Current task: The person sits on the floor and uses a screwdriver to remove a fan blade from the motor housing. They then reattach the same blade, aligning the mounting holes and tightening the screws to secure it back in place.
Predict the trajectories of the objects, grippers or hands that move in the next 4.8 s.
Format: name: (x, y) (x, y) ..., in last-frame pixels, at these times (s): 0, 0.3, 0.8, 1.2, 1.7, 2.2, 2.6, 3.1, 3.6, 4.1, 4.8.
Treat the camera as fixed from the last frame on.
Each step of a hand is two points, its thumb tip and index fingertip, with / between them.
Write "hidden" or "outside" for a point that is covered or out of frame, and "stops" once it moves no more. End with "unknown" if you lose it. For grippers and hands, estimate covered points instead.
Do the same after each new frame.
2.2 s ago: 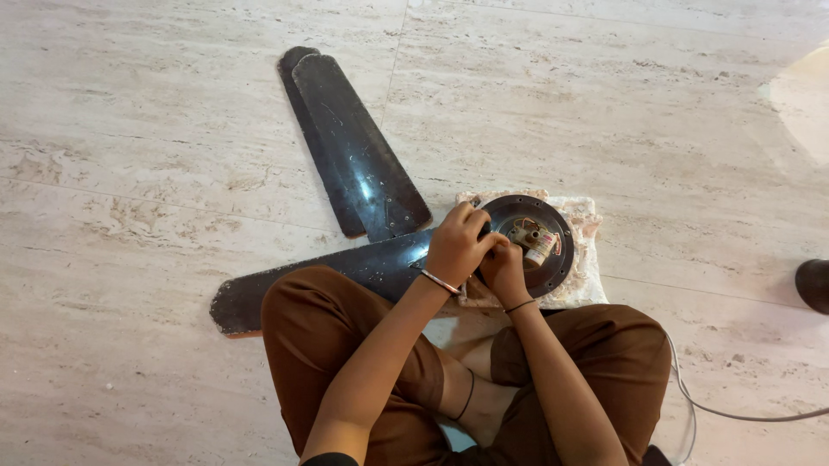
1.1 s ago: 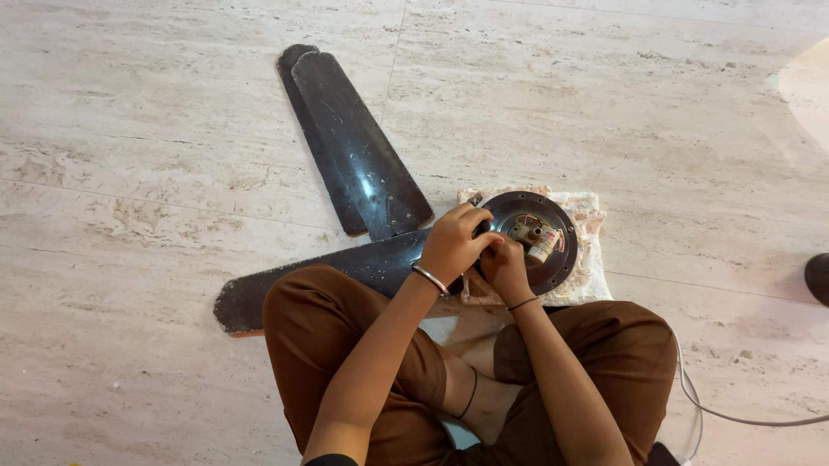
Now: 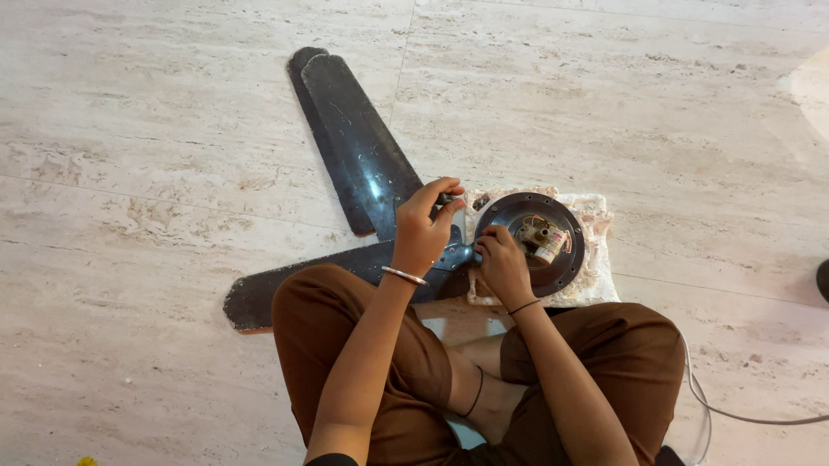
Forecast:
black-handled screwdriver: (448, 201) (438, 231) (435, 241) (440, 244) (443, 245) (435, 243) (435, 240) (481, 237) (532, 239) (543, 236) (524, 254)
left hand: (463, 201)/(458, 182) (445, 225)/(438, 208) (440, 235)/(432, 222) (447, 242)/(440, 228) (451, 240)/(445, 227) (431, 228)/(427, 219) (432, 227)/(425, 217) (484, 244)/(474, 216) (477, 242)/(475, 245) (472, 218)/(468, 217) (475, 212)/(475, 198)
right hand: (479, 247)/(479, 243) (483, 245)/(483, 237) (483, 249)/(480, 241) (477, 247)/(477, 241) (477, 246)/(481, 240) (477, 246)/(484, 245) (497, 239)/(487, 223) (481, 250)/(481, 236) (515, 242)/(520, 236) (528, 239)/(533, 232) (517, 274)/(523, 272)

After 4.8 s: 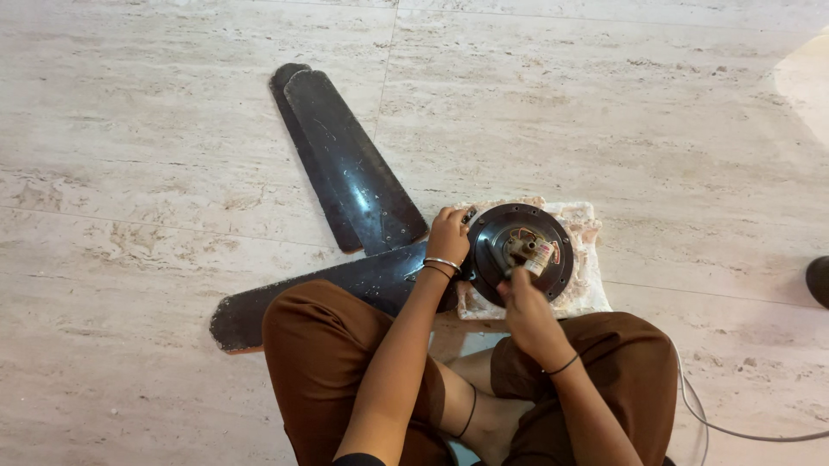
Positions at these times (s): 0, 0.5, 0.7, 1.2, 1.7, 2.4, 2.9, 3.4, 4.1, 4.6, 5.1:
dark brown fan blade: (347, 285) (345, 285) (344, 286) (348, 285) (347, 289) (359, 271) (379, 244) (380, 231) (383, 223) (370, 182) (380, 187)
black-handled screwdriver: (514, 268) (466, 299) (468, 298) (472, 292) (494, 277) (509, 258) (480, 276) (475, 277) (471, 262) (591, 292) (537, 326)
left hand: (465, 226)/(464, 212) (455, 235)/(440, 235) (441, 234)/(422, 236) (415, 226)/(408, 244) (409, 223)/(407, 246) (437, 225)/(432, 252) (468, 249)/(452, 266) (468, 251)/(455, 260) (388, 266)/(385, 265) (367, 239)/(363, 236) (381, 241)/(381, 236)
right hand: (507, 289)/(514, 287) (492, 318)/(488, 315) (494, 315)/(489, 313) (487, 309)/(489, 305) (491, 300)/(502, 302) (487, 274)/(490, 277) (464, 305)/(465, 303) (454, 304)/(456, 303) (459, 282)/(457, 287) (570, 283)/(569, 304) (520, 318)/(511, 316)

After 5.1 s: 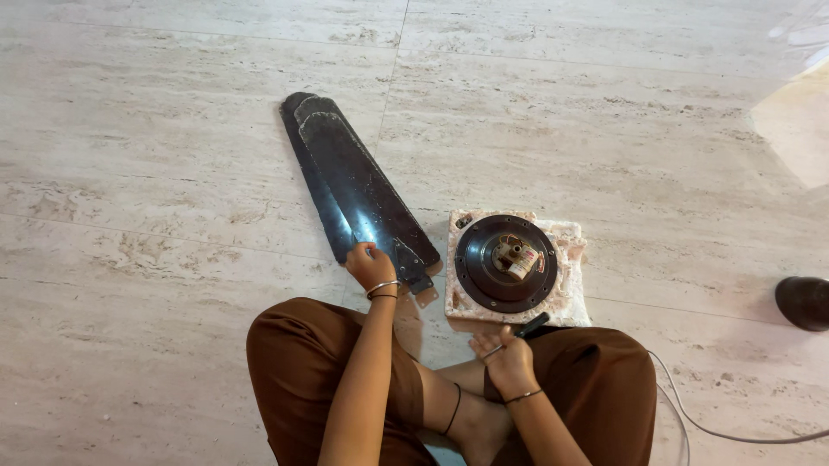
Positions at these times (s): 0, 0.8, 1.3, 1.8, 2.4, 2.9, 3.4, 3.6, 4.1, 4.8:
black-handled screwdriver: (521, 334) (586, 277) (541, 294) (555, 271) (737, 459) hidden hidden hidden hidden (549, 300)
round black fan motor housing: (505, 263) (513, 218) (508, 223) (520, 193) (529, 201) stops
white foam block: (516, 269) (519, 223) (514, 227) (525, 197) (532, 208) stops
left hand: (372, 249)/(373, 244) (485, 298)/(481, 289) (479, 296)/(474, 268) (487, 276)/(494, 252) (302, 351)/(294, 353) (128, 327)/(109, 313) (17, 384)/(0, 364) (61, 380)/(46, 361) (261, 319)/(253, 294) (410, 268)/(401, 266)
right hand: (504, 326)/(496, 325) (576, 271)/(560, 259) (531, 289)/(510, 287) (550, 267)/(529, 254) (664, 432)/(613, 444) outside outside outside outside (534, 295)/(527, 290)

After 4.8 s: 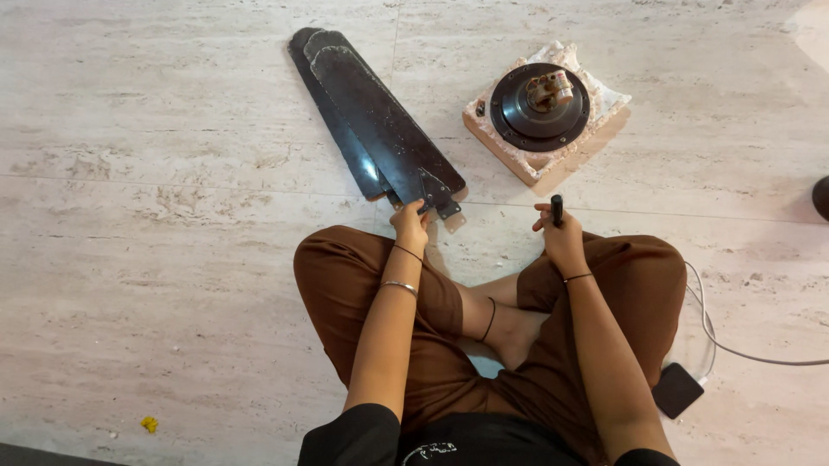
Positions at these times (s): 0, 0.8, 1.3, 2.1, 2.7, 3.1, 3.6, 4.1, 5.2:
dark brown fan blade: (385, 128) (390, 129) (394, 135) (389, 141) (395, 127) (402, 83) (375, 115) (382, 109) (423, 127)
black-handled screwdriver: (557, 214) (647, 214) (624, 205) (611, 192) (610, 189) (588, 180) stops
left hand: (421, 202)/(413, 202) (421, 200)/(420, 202) (422, 200)/(416, 200) (414, 210)/(413, 210) (424, 212)/(422, 208) (441, 189)/(439, 182) (459, 191)/(451, 173) (460, 190)/(456, 178) (440, 195)/(438, 193)
right hand: (544, 213)/(537, 211) (624, 217)/(628, 207) (612, 205)/(616, 197) (599, 194)/(602, 196) (595, 199)/(623, 199) (521, 176)/(509, 176) (480, 182)/(478, 174) (483, 171)/(477, 174) (486, 178)/(489, 175)

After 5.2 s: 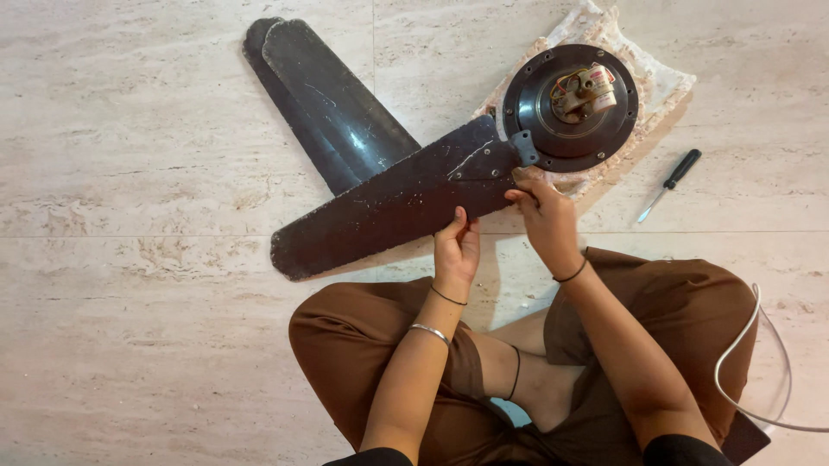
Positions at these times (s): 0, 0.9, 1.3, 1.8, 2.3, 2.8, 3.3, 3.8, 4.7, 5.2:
dark brown fan blade: (405, 199) (400, 222) (404, 225) (411, 237) (411, 237) (411, 237) (411, 237) (411, 237) (411, 237) (419, 241)
small metal screw: hidden hidden hidden hidden hidden hidden hidden (518, 238) (534, 167) (543, 174)
left hand: (457, 210)/(454, 205) (463, 217)/(461, 214) (468, 218)/(466, 215) (489, 223)/(496, 232) (469, 154)/(468, 148) (469, 128)/(474, 120) (453, 196)/(451, 195) (521, 240)/(509, 222) (466, 233)/(475, 237) (454, 212)/(437, 201)
right hand: (516, 193)/(520, 184) (570, 187)/(569, 219) (553, 188)/(546, 213) (551, 188)/(546, 218) (541, 194)/(551, 217) (535, 198)/(544, 223) (539, 190)/(546, 215) (527, 242)/(521, 231) (547, 176)/(543, 170) (550, 176)/(552, 168)

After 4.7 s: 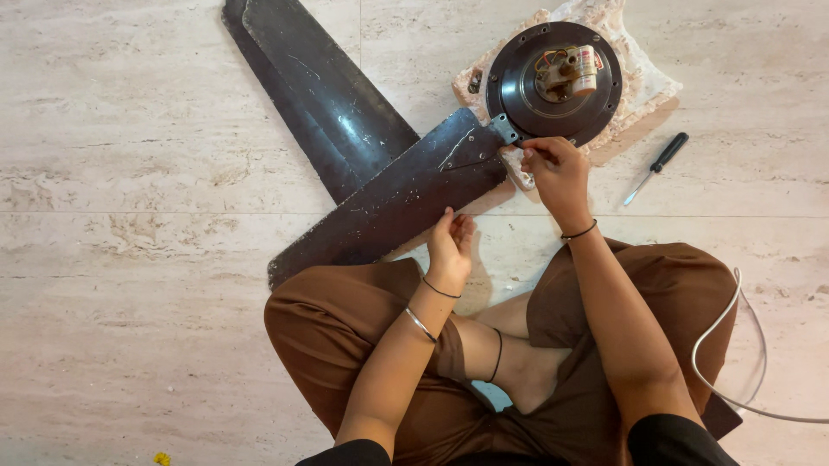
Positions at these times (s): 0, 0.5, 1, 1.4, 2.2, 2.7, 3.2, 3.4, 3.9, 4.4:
dark brown fan blade: (392, 199) (396, 204) (393, 206) (394, 205) (405, 198) (407, 196) (410, 195) (409, 198) (408, 203) (406, 206)
small metal screw: (517, 144) (525, 151) (524, 154) (515, 138) (507, 127) hidden hidden hidden hidden hidden
left hand: (448, 212)/(458, 216) (437, 188)/(420, 176) (414, 164)/(395, 172) (417, 168)/(402, 179) (421, 170)/(408, 182) (421, 170)/(409, 185) (422, 167)/(410, 183) (422, 166)/(410, 180) (423, 170)/(412, 183) (426, 171)/(416, 187)
right hand: (529, 152)/(526, 146) (532, 153)/(534, 145) (531, 153)/(533, 146) (520, 140)/(522, 133) (518, 131)/(511, 123) (513, 137)/(502, 128) (501, 228)/(516, 221) (473, 311)/(460, 289) (466, 309)/(464, 305) (513, 161)/(507, 151)

